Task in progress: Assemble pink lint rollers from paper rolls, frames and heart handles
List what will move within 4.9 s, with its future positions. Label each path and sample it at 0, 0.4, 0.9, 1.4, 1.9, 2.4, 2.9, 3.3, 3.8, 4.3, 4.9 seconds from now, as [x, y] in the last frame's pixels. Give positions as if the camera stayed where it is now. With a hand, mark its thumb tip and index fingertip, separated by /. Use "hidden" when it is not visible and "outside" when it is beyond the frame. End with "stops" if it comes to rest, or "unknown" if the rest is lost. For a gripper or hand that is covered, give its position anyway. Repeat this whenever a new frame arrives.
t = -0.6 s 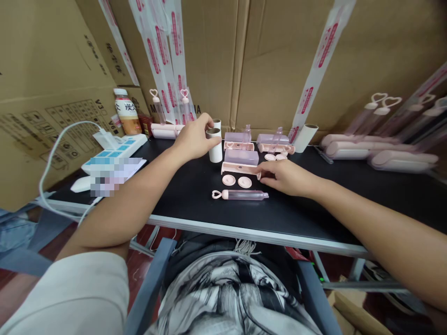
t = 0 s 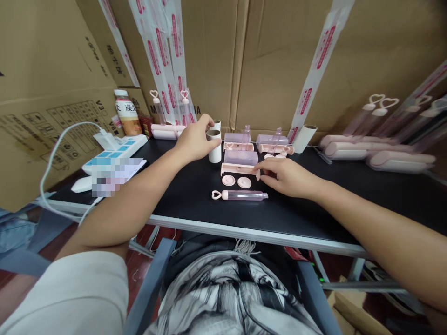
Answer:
white paper roll: [214, 147] [258, 151] [269, 138] [269, 141] [255, 157] [257, 155] [260, 151] [260, 152] [265, 149] [265, 164] [268, 159]
round pink end cap: [244, 182] [244, 182] [244, 182] [240, 160] [234, 129] [238, 136] [244, 136] [246, 136] [255, 129] [263, 143] hidden
left hand: [218, 141]/[214, 126] [254, 147]/[239, 119] [241, 179]/[243, 182] [247, 170]/[244, 174] [240, 126]/[238, 130] [244, 136]/[231, 139] [246, 141]/[236, 138] [243, 140]/[243, 136] [248, 162]/[248, 127] [242, 166]/[258, 150] [231, 181]/[235, 184]
right hand: [261, 177]/[253, 173] [259, 171]/[260, 149] [271, 154]/[270, 143] [270, 157]/[269, 145] [261, 168]/[257, 157] [261, 166]/[258, 155] [263, 165]/[260, 155] [263, 168]/[257, 153] [267, 160]/[263, 152] [262, 171]/[266, 134] [266, 163]/[270, 139]

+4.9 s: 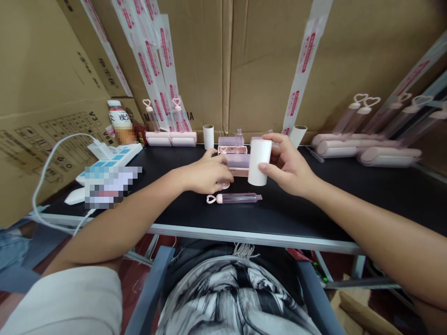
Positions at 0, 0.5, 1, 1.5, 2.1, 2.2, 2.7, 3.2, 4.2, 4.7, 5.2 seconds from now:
white paper roll: [259, 162] [263, 157] [267, 151] [267, 149] [259, 158] [259, 158] [259, 159] [263, 151] [247, 153] [226, 135] [228, 137]
round pink end cap: [223, 185] [230, 170] [229, 167] [231, 146] [237, 144] [237, 145] [238, 147] [241, 140] hidden hidden hidden
left hand: [226, 185]/[230, 188] [233, 178]/[234, 176] [230, 173]/[229, 169] [229, 148]/[216, 159] [239, 159]/[226, 159] [239, 160]/[227, 160] [239, 165]/[227, 160] [241, 173]/[235, 130] [254, 184]/[245, 125] [236, 167]/[215, 110] [241, 169]/[228, 113]
right hand: [257, 166]/[260, 143] [262, 161]/[267, 137] [269, 149]/[274, 137] [269, 153]/[277, 146] [262, 166]/[258, 156] [262, 168]/[256, 157] [265, 167]/[256, 156] [268, 158]/[261, 151] [253, 163]/[240, 153] [255, 175]/[245, 169] [259, 182]/[250, 179]

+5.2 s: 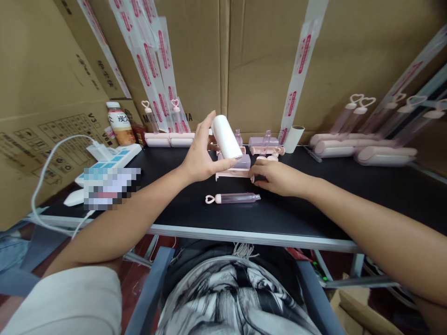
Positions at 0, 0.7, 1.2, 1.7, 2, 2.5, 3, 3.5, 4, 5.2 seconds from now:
white paper roll: [226, 138] [223, 133] [241, 155] [251, 166] [255, 167] [262, 171] [256, 165] [247, 163] [247, 169] [247, 170]
pink roller frame: [234, 173] [247, 173] [277, 175] [279, 179] [277, 178] [283, 177] [274, 176] [253, 171] [252, 176] [263, 166]
left hand: [239, 169]/[225, 115] [230, 165]/[210, 107] [241, 191]/[239, 129] [244, 206]/[250, 142] [250, 206]/[253, 142] [263, 203]/[259, 138] [268, 200]/[255, 134] [237, 178]/[261, 148] [233, 176]/[263, 155] [252, 187]/[249, 158]
right hand: [258, 182]/[248, 179] [271, 169]/[265, 171] [282, 133]/[279, 151] [276, 156]/[278, 144] [273, 154]/[274, 145] [282, 154]/[285, 146] [282, 148]/[280, 145] [265, 161]/[256, 150] [258, 165]/[260, 168] [251, 178]/[259, 168]

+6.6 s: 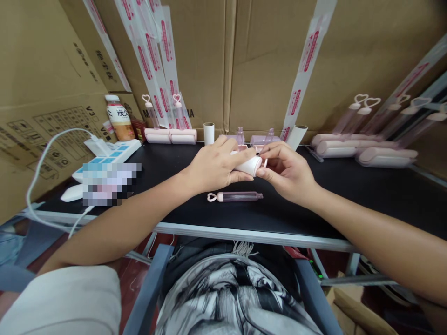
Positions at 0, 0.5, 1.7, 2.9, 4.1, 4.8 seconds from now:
white paper roll: [249, 166] [249, 163] [219, 137] [226, 145] [238, 158] [240, 161]
pink roller frame: [265, 164] [266, 163] [229, 143] [236, 151] [247, 166] [247, 170]
translucent handle with heart top: [237, 196] [237, 196] [237, 196] [269, 180] [254, 174] [252, 178]
left hand: [253, 183]/[252, 153] [255, 180]/[252, 151] [219, 122]/[223, 135] [230, 125]/[237, 147] [249, 176]/[242, 152] [246, 176]/[244, 154]
right hand: [255, 175]/[261, 163] [257, 174]/[262, 160] [250, 205]/[245, 187] [261, 172]/[252, 165] [250, 179]/[246, 180] [248, 181]/[250, 185]

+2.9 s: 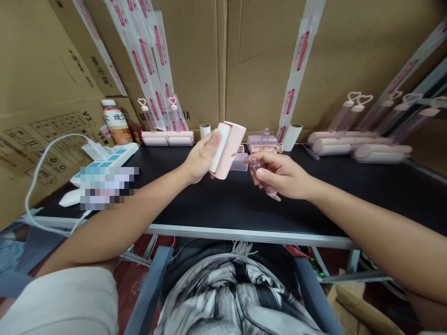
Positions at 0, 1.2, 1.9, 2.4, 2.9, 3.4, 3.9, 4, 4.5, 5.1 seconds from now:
white paper roll: [220, 146] [233, 159] [235, 162] [235, 164] [238, 156] [254, 134] [245, 145] [245, 146] [245, 147] [238, 145]
pink roller frame: [230, 152] [242, 167] [242, 170] [241, 174] [245, 164] [264, 145] [254, 154] [256, 154] [254, 155] [245, 151]
translucent handle with heart top: [263, 180] [249, 174] [247, 178] [247, 180] [258, 175] [274, 168] [271, 171] [272, 171] [271, 171] [268, 170]
translucent purple roller cover: [240, 163] hidden hidden hidden hidden [233, 163] [228, 122] [234, 130] [239, 140] [237, 143]
left hand: [222, 127]/[232, 148] [244, 177]/[237, 153] [242, 177]/[240, 154] [242, 177]/[242, 155] [235, 151]/[237, 145] [225, 171]/[230, 151] [218, 142]/[214, 124] [223, 148]/[219, 128] [232, 162]/[230, 136] [231, 148]/[226, 149]
right hand: [254, 173]/[246, 166] [245, 180]/[242, 181] [243, 181]/[246, 185] [242, 183]/[237, 167] [244, 172]/[241, 162] [257, 154]/[259, 151] [250, 162]/[251, 158] [251, 162]/[251, 158] [250, 164]/[248, 157] [257, 151]/[261, 147]

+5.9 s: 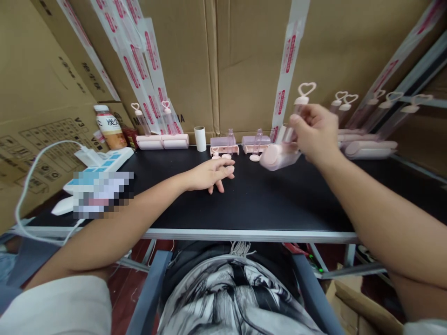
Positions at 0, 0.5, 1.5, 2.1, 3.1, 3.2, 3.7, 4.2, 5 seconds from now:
pink roller frame: [307, 145] [341, 140] [338, 146] stops
translucent handle with heart top: [338, 128] [364, 113] hidden [349, 121] stops
translucent purple roller cover: [300, 147] [336, 147] [336, 154] stops
translucent handle tube: [230, 136] [230, 136] [230, 136] [230, 136] [240, 144] [238, 146] [236, 151] [235, 161] [240, 179]
pink heart handle cap: [216, 151] [216, 151] [216, 151] hidden [216, 147] [217, 149] [218, 153] [218, 157] [233, 177]
left hand: [238, 169]/[237, 164] [238, 178]/[238, 174] [233, 183]/[235, 178] [212, 152]/[213, 151] [212, 146]/[216, 144] [213, 148]/[219, 147] [215, 154]/[220, 153] [227, 164]/[227, 158] [238, 187]/[227, 178]

